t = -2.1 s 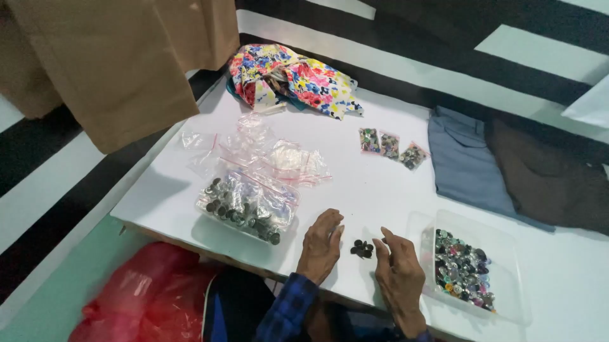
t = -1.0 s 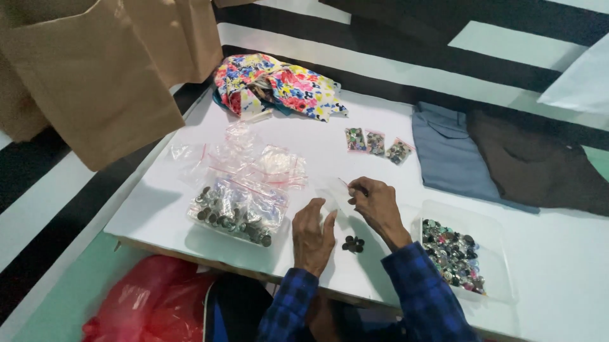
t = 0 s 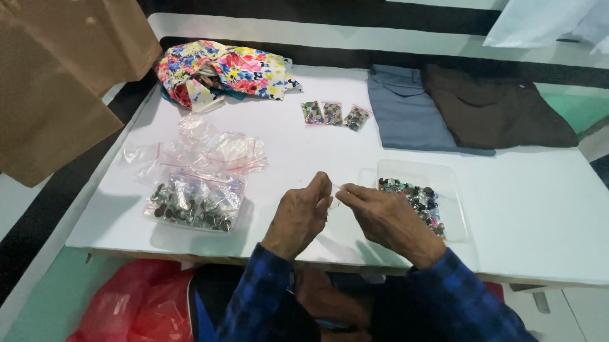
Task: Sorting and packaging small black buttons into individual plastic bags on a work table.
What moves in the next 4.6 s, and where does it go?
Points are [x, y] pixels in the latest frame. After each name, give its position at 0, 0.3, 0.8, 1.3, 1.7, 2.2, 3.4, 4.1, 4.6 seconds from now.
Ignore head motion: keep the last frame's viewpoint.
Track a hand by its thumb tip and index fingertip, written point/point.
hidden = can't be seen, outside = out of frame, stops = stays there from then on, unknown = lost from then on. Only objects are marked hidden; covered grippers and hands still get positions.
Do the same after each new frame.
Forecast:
small clear zip bag: [333, 198] [335, 203] [317, 200] [290, 203] [299, 206] [299, 205] [294, 202] [296, 204] [286, 197]
small black button: [320, 215] [320, 215] [320, 215] [320, 215] [320, 215] [320, 215] [323, 208] [303, 182] hidden
left hand: [329, 199]/[326, 198] [325, 210]/[332, 202] [310, 198]/[314, 194] [283, 201]/[281, 193] [289, 205]/[292, 201] [290, 204]/[294, 193] [288, 198]/[292, 194] [293, 199]/[296, 183] [281, 196]/[284, 181]
right hand: [355, 200]/[335, 195] [357, 200]/[344, 196] [340, 200]/[329, 195] [323, 211]/[325, 197] [328, 213]/[326, 206] [330, 202]/[329, 196] [324, 209]/[322, 202] [310, 193]/[301, 182] [310, 206]/[307, 198]

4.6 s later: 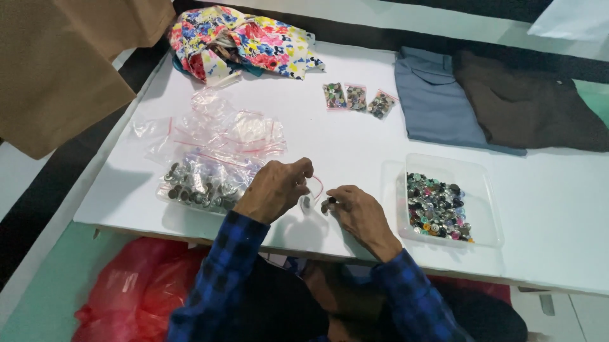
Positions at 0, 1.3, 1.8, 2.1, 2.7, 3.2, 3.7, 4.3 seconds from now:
small clear zip bag: [310, 194] [311, 197] [310, 193] [310, 194] [321, 194] [320, 203] [319, 206] [329, 189]
small black button: [324, 209] [324, 209] [322, 206] [337, 188] hidden hidden hidden hidden
left hand: [303, 191]/[308, 176] [304, 191]/[309, 169] [301, 188]/[306, 169] [303, 188]/[308, 168] [317, 193]/[316, 173] [328, 183]/[318, 184] [324, 185]/[317, 188] [333, 199]/[315, 171]
right hand: [332, 204]/[329, 194] [327, 185]/[316, 180] [328, 212]/[319, 204] [337, 191]/[334, 185] [320, 203]/[330, 170] [335, 189]/[331, 180] [331, 187]/[327, 187] [349, 180]/[346, 179]

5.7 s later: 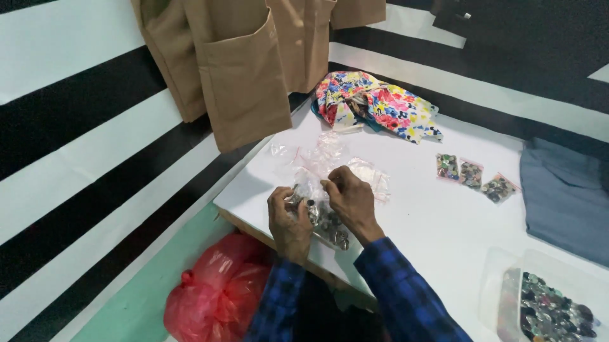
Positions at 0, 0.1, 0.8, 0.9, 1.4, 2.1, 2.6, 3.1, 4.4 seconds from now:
small clear zip bag: [310, 190] [309, 191] hidden hidden hidden hidden [370, 213] hidden hidden
left hand: [305, 199]/[293, 191] [308, 202]/[295, 192] [305, 199]/[297, 188] [305, 199]/[297, 188] [311, 201]/[300, 193] [322, 202]/[305, 191] [473, 281]/[474, 266] [539, 311]/[566, 309] [563, 291]/[600, 289]
right hand: [324, 182]/[331, 179] [323, 186]/[327, 182] [312, 199]/[307, 181] [312, 198]/[308, 182] [320, 197]/[313, 182] [343, 186]/[346, 179] [515, 259]/[510, 252] [599, 341]/[583, 323] [593, 340]/[589, 331]

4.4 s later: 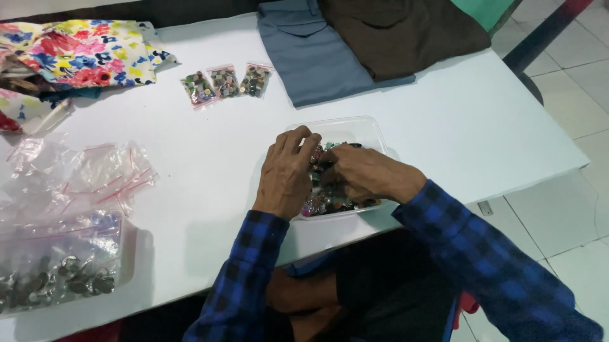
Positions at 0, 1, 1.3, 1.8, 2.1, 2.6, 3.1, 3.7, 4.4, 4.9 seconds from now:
left hand: [303, 160]/[319, 139] [292, 162]/[310, 134] [290, 162]/[308, 134] [290, 162]/[308, 137] [296, 165]/[314, 144] [311, 184]/[313, 169] [314, 167]/[320, 168] [315, 159]/[316, 156] [325, 163]/[326, 145] [323, 161]/[324, 153]
right hand: [338, 184]/[337, 175] [350, 166]/[335, 163] [347, 163]/[336, 164] [350, 163]/[339, 163] [331, 190]/[319, 183] [346, 178]/[330, 173] [338, 191]/[336, 190] [335, 179]/[330, 177] [336, 158]/[330, 150] [341, 155]/[333, 144]

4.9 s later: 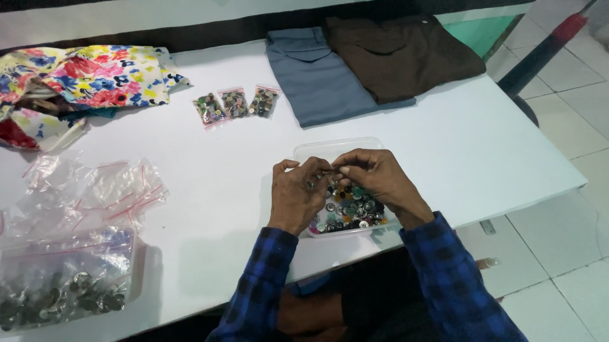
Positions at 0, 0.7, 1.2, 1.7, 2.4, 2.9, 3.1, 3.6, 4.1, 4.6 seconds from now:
round black button: hidden [328, 167] [234, 195] [227, 223] [225, 222] [233, 221] stops
round black button: hidden [340, 164] [260, 206] [235, 222] [237, 219] [243, 222] stops
left hand: [329, 178]/[330, 171] [323, 173]/[324, 170] [228, 201]/[227, 199] [221, 226]/[220, 223] [225, 231]/[223, 223] [229, 233]/[225, 218] [225, 236]/[223, 218] [252, 241]/[248, 226] [302, 198]/[313, 186] [308, 177]/[318, 164]
right hand: [346, 173]/[338, 162] [343, 171]/[342, 160] [261, 211]/[247, 211] [233, 230]/[231, 223] [231, 230]/[227, 220] [234, 232]/[235, 211] [232, 238]/[238, 208] [268, 285]/[267, 265] [326, 194]/[321, 186] [375, 200]/[363, 205]

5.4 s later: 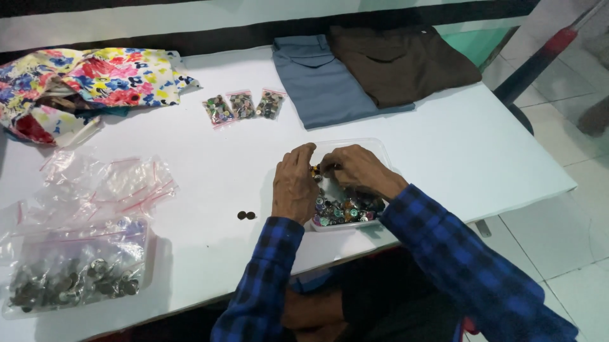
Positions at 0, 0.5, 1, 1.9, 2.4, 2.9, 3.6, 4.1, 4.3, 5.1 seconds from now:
round black button: hidden [328, 163] [327, 172] [317, 170] [231, 234] [233, 225] [230, 223] [239, 224] stops
round black button: hidden hidden hidden [323, 169] [248, 239] [249, 223] [251, 220] [261, 219] stops
left hand: [304, 170]/[315, 147] [326, 171]/[326, 158] [321, 173]/[327, 167] [312, 171]/[313, 168] [232, 241]/[227, 238] [236, 228]/[227, 214] [243, 231]/[236, 217] [243, 236]/[218, 217] [270, 225]/[265, 211] [312, 191]/[327, 174]
right hand: [332, 171]/[327, 170] [338, 166]/[330, 165] [351, 161]/[345, 164] [325, 174]/[318, 164] [253, 247]/[247, 237] [249, 228]/[252, 212] [249, 224]/[250, 209] [268, 241]/[263, 220] [315, 233]/[315, 223] [356, 168]/[349, 164]

